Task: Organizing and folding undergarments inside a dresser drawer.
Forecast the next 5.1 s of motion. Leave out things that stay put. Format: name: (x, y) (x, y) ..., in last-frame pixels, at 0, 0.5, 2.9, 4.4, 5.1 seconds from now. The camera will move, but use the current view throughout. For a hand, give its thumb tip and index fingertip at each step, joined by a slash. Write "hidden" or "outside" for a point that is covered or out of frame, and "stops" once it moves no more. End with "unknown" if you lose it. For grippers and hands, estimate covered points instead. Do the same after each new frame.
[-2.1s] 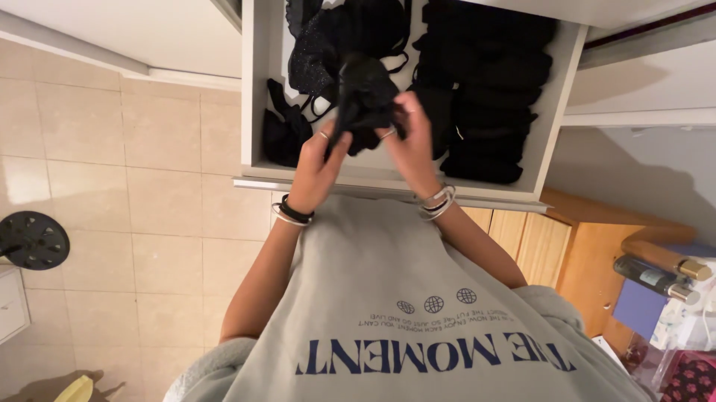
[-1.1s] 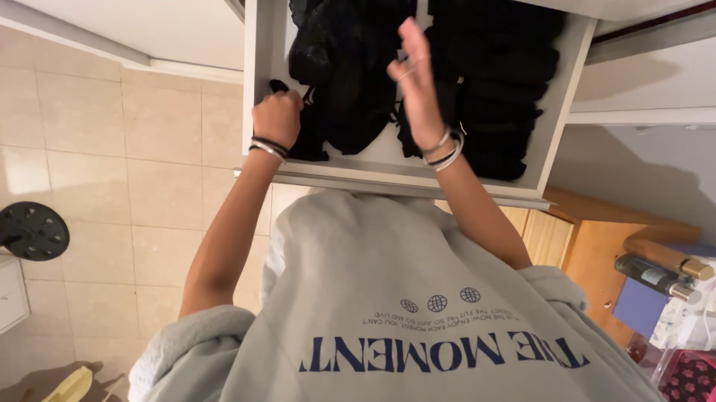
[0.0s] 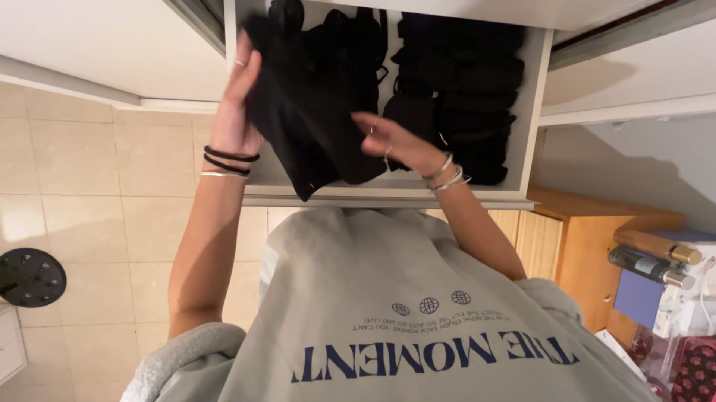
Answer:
plain black underwear: (310, 117) (332, 164) (323, 104) (362, 152) (340, 161)
left hand: (253, 58)/(252, 25) (334, 189)/(323, 166) (99, 109)/(63, 113) (365, 152)/(357, 139) (310, 145)/(312, 133)
right hand: (365, 144)/(353, 115) (356, 184)/(345, 157) (557, 47)/(561, 50) (386, 180)/(379, 141) (357, 175)/(369, 160)

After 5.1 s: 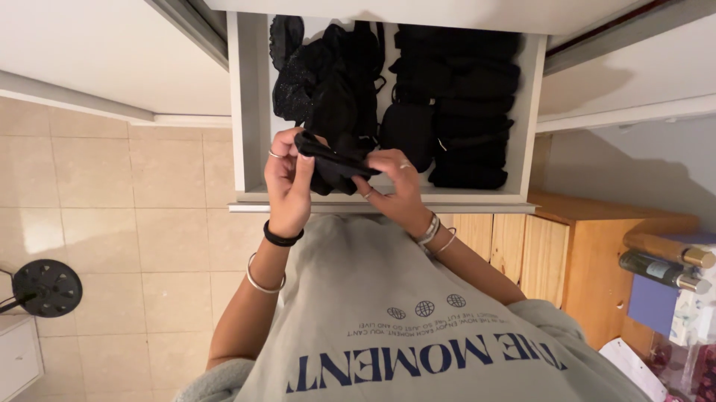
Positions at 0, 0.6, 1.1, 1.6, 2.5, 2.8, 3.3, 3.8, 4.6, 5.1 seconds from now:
plain black underwear: (336, 164) hidden (366, 184) (378, 149) (389, 212) (392, 189) (410, 184) (435, 143) (415, 146) (403, 172)
left hand: (307, 150)/(309, 137) (277, 146)/(270, 135) (323, 168)/(346, 163) (329, 181)/(315, 207) (343, 244)/(342, 231) (344, 207)/(336, 186) (371, 228)/(368, 208) (394, 175)/(401, 160) (393, 174)/(394, 165) (325, 144)/(290, 122)
right hand: (355, 179)/(366, 163) (425, 178)/(431, 171) (412, 172)/(396, 154) (436, 175)/(418, 158) (434, 294)/(406, 241) (409, 215)/(406, 217) (392, 236)/(388, 204) (428, 180)/(418, 164) (427, 170)/(417, 160) (393, 168)/(393, 149)

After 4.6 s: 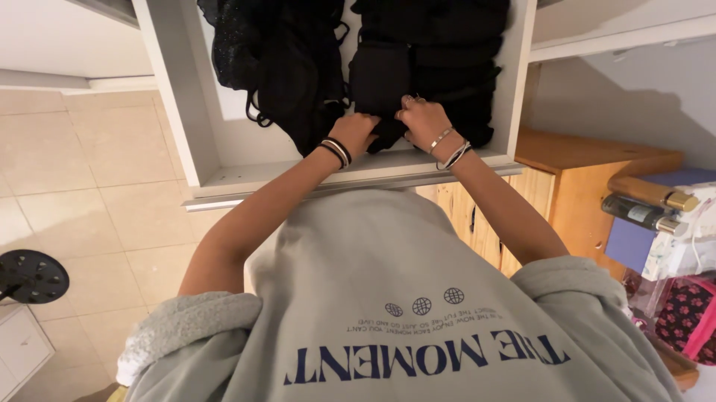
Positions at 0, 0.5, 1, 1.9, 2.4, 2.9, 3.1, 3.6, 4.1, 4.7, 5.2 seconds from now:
black padded bra: (294, 87) (294, 87) (279, 100) (349, 162) (331, 89) (274, 181) (297, 185) (295, 171) (282, 167) (274, 165) (289, 168)
plain black underwear: (387, 132) (370, 182) stops
left hand: (374, 138)/(374, 126) (293, 110)/(249, 87) (287, 82)/(288, 86) (279, 73)/(277, 78) (304, 130)/(313, 142) (321, 130)/(293, 105) (300, 125)/(297, 89) (258, 95)/(287, 76) (263, 164)/(250, 130) (234, 127)/(269, 106) (273, 141)/(279, 121)
right hand: (411, 131)/(400, 119) (372, 135)/(370, 113) (294, 120)/(289, 62) (425, 85)/(407, 89) (394, 97)/(396, 68) (319, 177)/(304, 121) (344, 155)/(315, 130) (358, 100)/(328, 92) (376, 95)/(330, 79) (346, 135)/(345, 97) (339, 142)/(313, 121)

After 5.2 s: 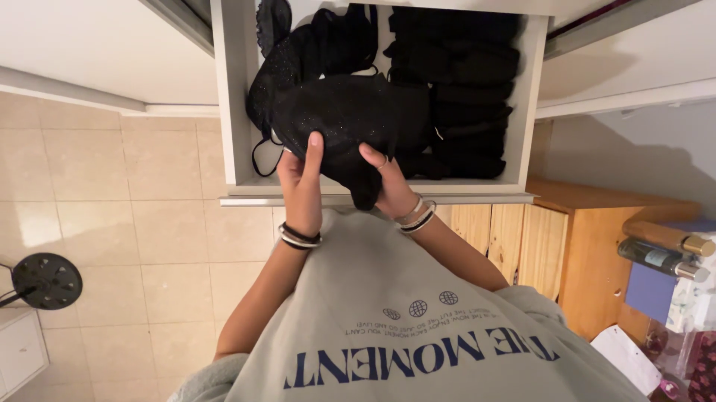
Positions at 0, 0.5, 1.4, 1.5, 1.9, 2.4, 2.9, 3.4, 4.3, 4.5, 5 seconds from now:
black padded bra: (339, 128) (382, 169) (432, 116) (449, 127) (468, 150) (469, 163) (473, 152) (475, 145) (469, 151) stops
black lace strappy undergarment: (349, 39) (349, 39) (349, 39) (349, 39) (349, 39) (349, 39) (349, 39) (349, 39) (364, 64) (376, 75) (356, 82)
left hand: (313, 137)/(318, 124) (359, 175)/(365, 133) (434, 121)/(426, 94) (443, 136)/(436, 105) (437, 170)/(465, 142) (446, 179)/(464, 155) (451, 162)/(466, 141) (458, 153)/(469, 133) (353, 70)/(353, 61) (369, 98)/(367, 79) (331, 106)/(331, 93)
right hand: (366, 147)/(344, 131) (381, 198)/(377, 152) (478, 168)/(474, 168) (466, 176)/(461, 178) (467, 156)/(459, 155) (460, 103)/(451, 139) (456, 113)/(455, 138) (467, 167)/(469, 169) (456, 169)/(456, 160) (457, 173)/(458, 163) (449, 171)/(452, 172)

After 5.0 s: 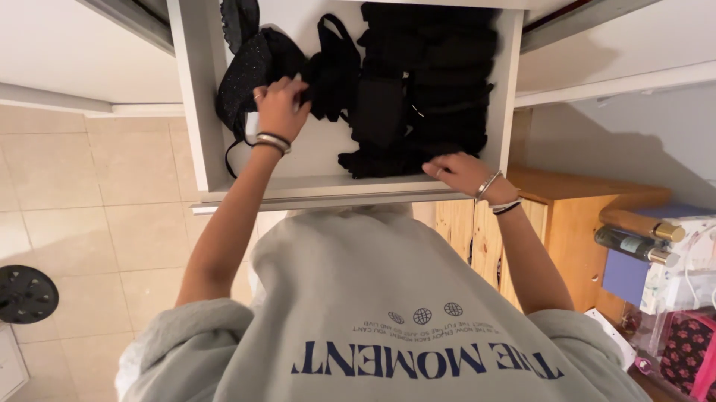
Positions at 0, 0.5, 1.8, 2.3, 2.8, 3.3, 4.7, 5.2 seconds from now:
black lace strappy undergarment: (329, 80) (300, 122) (301, 127) (306, 138) (340, 123) (304, 158) (281, 128) (246, 168)
left hand: (305, 106)/(303, 91) (296, 120)/(280, 95) (266, 159)/(228, 130) (272, 162)/(258, 107) (294, 99)/(326, 82) (313, 177)/(298, 150) (191, 124)/(182, 94) (143, 139)/(134, 97)
right hand: (427, 173)/(431, 173) (332, 110)/(335, 84) (408, 85)/(396, 102) (394, 148)/(410, 134) (350, 158)/(366, 151) (328, 166)/(304, 128) (382, 135)/(367, 118) (353, 136)/(338, 111)

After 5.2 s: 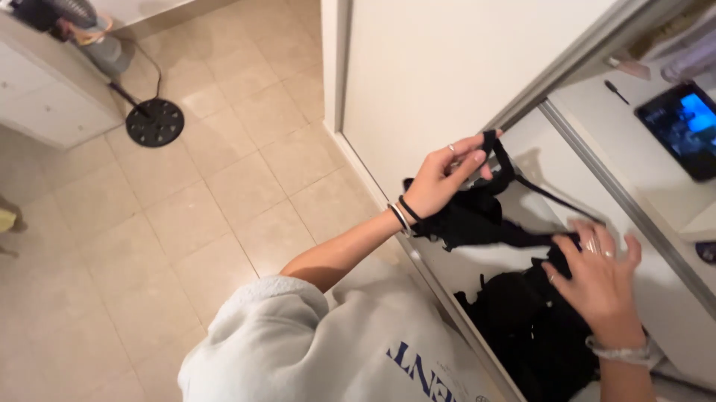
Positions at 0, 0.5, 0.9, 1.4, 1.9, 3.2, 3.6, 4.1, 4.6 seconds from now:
black lace strappy undergarment: (475, 214) (534, 202) (499, 205) (462, 229) (506, 216) (568, 212) (596, 254) (618, 382) (546, 239)
left hand: (481, 155)/(496, 133) (479, 116)/(498, 87) (565, 185)/(602, 172) (538, 189)/(573, 185) (491, 161)/(493, 173) (568, 178)/(597, 168) (564, 205)/(590, 202) (678, 218)/(678, 234) (607, 170)/(637, 174)
right hand: (551, 262)/(560, 238) (688, 224)/(715, 220) (525, 225)/(540, 192) (487, 231)/(489, 220) (620, 276)/(626, 245) (676, 270)/(710, 249) (707, 356)/outside outside (656, 167)/(665, 149)

